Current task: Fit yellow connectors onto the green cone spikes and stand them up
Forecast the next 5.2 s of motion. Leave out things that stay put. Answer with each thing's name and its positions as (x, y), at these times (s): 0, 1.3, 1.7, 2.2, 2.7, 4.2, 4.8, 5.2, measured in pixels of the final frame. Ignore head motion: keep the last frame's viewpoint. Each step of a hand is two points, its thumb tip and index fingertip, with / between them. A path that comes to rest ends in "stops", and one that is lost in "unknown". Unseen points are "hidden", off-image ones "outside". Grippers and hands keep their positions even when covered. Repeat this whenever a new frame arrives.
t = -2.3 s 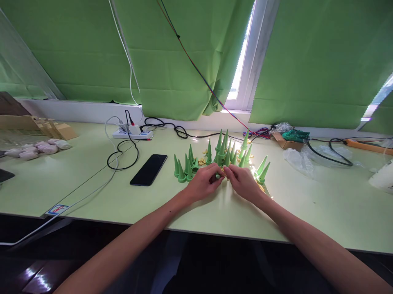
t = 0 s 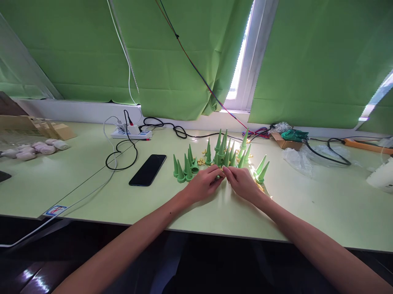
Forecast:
green cone spike: (217, 177) (218, 178) (236, 165) (242, 162) (243, 162) (241, 163) (241, 163) hidden
green cone spike: (262, 174) (262, 174) (262, 174) (262, 174) (262, 174) (262, 176) (254, 173) (231, 181)
green cone spike: (260, 167) (260, 167) (260, 167) (260, 167) (260, 167) (258, 171) (248, 167) hidden
left hand: (221, 178)/(225, 179) (223, 184)/(225, 170) (225, 185)/(228, 180) (230, 192)/(232, 193) (230, 190)/(231, 192) (226, 190)/(227, 193) (225, 185)/(229, 186) (225, 176)/(224, 169)
right hand: (223, 168)/(233, 182) (220, 172)/(225, 179) (237, 154)/(240, 162) (250, 150)/(250, 154) (247, 156)/(250, 161) (266, 164)/(262, 165) (259, 156)/(257, 162) (231, 165)/(229, 171)

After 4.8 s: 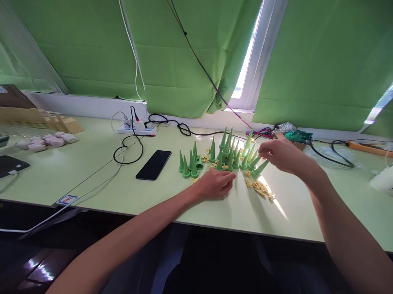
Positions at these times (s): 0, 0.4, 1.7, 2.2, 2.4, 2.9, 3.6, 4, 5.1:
green cone spike: (259, 170) (237, 176) (231, 174) (229, 169) (229, 170) (235, 180) (230, 175) (228, 174) (226, 172)
pile of yellow connectors: (260, 188) (260, 188) (260, 188) (258, 188) (261, 188) (252, 186) (237, 178) stops
left hand: (229, 181)/(233, 183) (230, 173)/(228, 166) (236, 180)/(231, 181) (234, 174)/(223, 179) (234, 175)/(224, 180) (241, 188)/(229, 188) (237, 184)/(226, 182) (236, 181)/(223, 180) (234, 172)/(219, 178)
right hand: (264, 154)/(262, 160) (236, 162)/(234, 168) (246, 161)/(251, 164) (261, 195)/(267, 183) (273, 201)/(268, 184) (257, 198)/(259, 185) (237, 180)/(238, 180) (245, 164)/(249, 169) (238, 179)/(240, 180)

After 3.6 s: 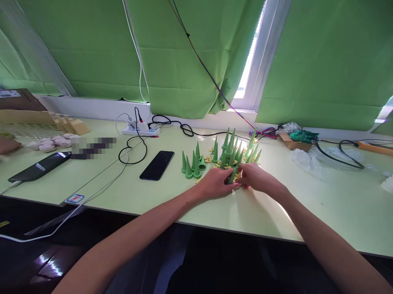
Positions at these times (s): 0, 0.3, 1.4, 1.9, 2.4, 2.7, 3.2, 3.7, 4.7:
left hand: (240, 185)/(229, 183) (238, 181)/(225, 180) (237, 173)/(222, 179) (238, 175)/(223, 180) (237, 171)/(223, 179) (237, 173)/(226, 181) (237, 174)/(226, 182) (233, 161)/(221, 173) (228, 162)/(229, 170)
right hand: (239, 181)/(241, 180) (248, 164)/(252, 170) (241, 179)/(243, 181) (243, 178)/(245, 182) (238, 170)/(241, 173) (235, 172)/(240, 176) (235, 174)/(234, 171) (234, 169)/(241, 173) (235, 169)/(238, 173)

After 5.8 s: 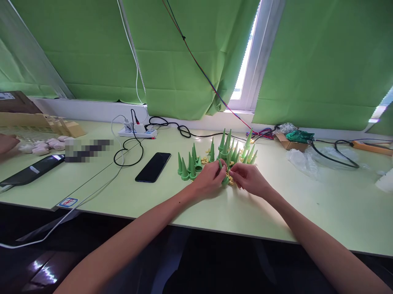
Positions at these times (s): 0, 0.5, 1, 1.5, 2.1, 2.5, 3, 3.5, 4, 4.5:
green cone spike: (224, 176) (223, 177) (225, 176) (228, 167) (233, 168) (231, 170) (230, 172) (231, 171) (231, 165) (230, 167)
left hand: (226, 167)/(226, 174) (227, 168)/(228, 173) (229, 174)/(231, 174) (220, 160)/(221, 165) (228, 165)/(226, 179) (228, 163)/(225, 178) (234, 174)/(226, 172) (229, 177)/(233, 169) (227, 167)/(225, 171) (229, 164)/(223, 176)
right hand: (228, 172)/(232, 178) (225, 174)/(232, 183) (225, 175)/(234, 183) (233, 165)/(237, 174) (235, 162)/(238, 168) (235, 163)/(238, 169) (234, 163)/(238, 171) (234, 164)/(239, 174) (237, 162)/(240, 168) (235, 163)/(238, 170)

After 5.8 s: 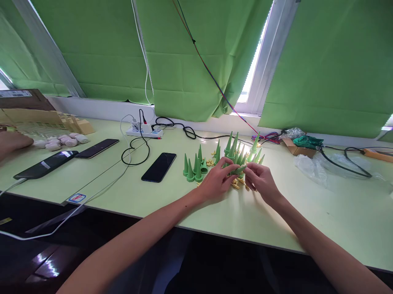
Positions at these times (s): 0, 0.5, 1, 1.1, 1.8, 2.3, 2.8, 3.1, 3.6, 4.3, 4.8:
left hand: (236, 176)/(241, 170) (236, 169)/(230, 177) (237, 169)/(229, 182) (238, 169)/(228, 182) (242, 179)/(231, 179) (236, 178)/(241, 173) (233, 175)/(230, 169) (233, 170)/(232, 171) (238, 167)/(232, 177) (242, 175)/(235, 171) (237, 175)/(238, 170)

